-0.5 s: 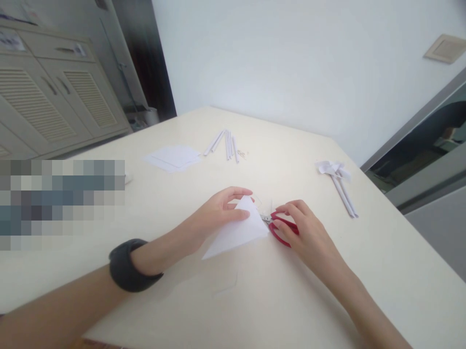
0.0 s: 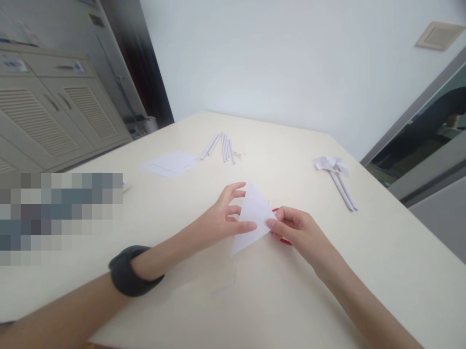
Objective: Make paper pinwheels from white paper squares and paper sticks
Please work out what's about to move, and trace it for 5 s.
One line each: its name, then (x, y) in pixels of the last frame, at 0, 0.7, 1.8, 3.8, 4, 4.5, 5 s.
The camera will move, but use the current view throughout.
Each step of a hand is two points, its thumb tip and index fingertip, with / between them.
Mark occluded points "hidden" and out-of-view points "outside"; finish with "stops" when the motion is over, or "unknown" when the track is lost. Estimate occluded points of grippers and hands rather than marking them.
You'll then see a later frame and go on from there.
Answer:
creased white paper square: (253, 217) (266, 210) (259, 222) (250, 227) (253, 227) (257, 235) (256, 239)
left hand: (257, 222)/(249, 187) (251, 225)/(260, 202) (258, 217)/(259, 219) (258, 221)/(255, 219) (257, 223)/(255, 219) (254, 234)/(261, 226) (252, 234)/(262, 224)
right hand: (267, 221)/(279, 233) (267, 219)/(276, 229) (255, 253)/(264, 261) (302, 303)/(296, 296) (278, 216)/(287, 232) (268, 223)/(269, 217) (267, 230)/(268, 217)

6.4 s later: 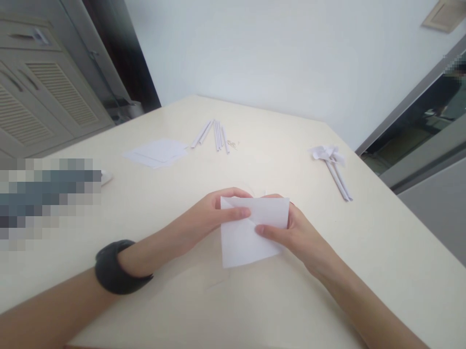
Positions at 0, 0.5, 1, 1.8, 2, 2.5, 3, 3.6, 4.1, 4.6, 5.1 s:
creased white paper square: (253, 229) (256, 223) (256, 209) (249, 215) (249, 213) (246, 217) (242, 214) (246, 206) (251, 220) (252, 222) (250, 224)
left hand: (256, 210)/(253, 205) (252, 224)/(260, 216) (247, 209)/(250, 207) (247, 211)/(253, 195) (245, 212)/(250, 196) (249, 214)/(249, 196) (245, 205)/(248, 194) (237, 183)/(247, 188) (244, 193)/(248, 203) (249, 200)/(252, 202) (254, 220)/(252, 206)
right hand: (261, 227)/(260, 208) (264, 223)/(264, 197) (272, 213)/(271, 190) (268, 212)/(270, 189) (267, 213)/(269, 191) (274, 203)/(276, 189) (265, 209)/(271, 198) (266, 210)/(271, 196) (260, 219)/(261, 199) (261, 222)/(260, 198) (258, 221)/(260, 202)

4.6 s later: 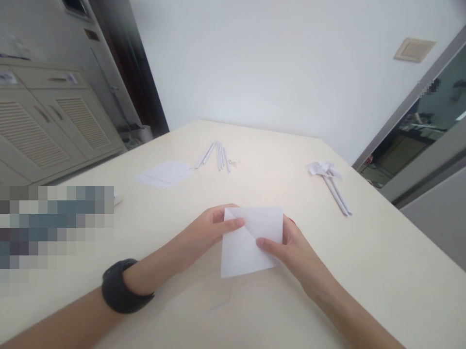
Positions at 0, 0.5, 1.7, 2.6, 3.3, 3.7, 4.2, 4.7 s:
creased white paper square: (251, 240) (249, 243) (247, 237) (251, 230) (253, 227) (251, 235) (250, 234) (251, 232)
left hand: (248, 219)/(251, 220) (252, 239)/(251, 224) (241, 219)/(249, 213) (249, 230)/(254, 220) (244, 217)/(251, 210) (249, 235)/(255, 222) (250, 231)/(253, 227) (247, 227)/(253, 220)
right hand: (260, 240)/(259, 217) (257, 239)/(258, 221) (257, 237)/(255, 216) (267, 223)/(263, 231) (266, 233)/(260, 222) (260, 232)/(256, 222) (259, 235)/(254, 229) (267, 222)/(264, 230)

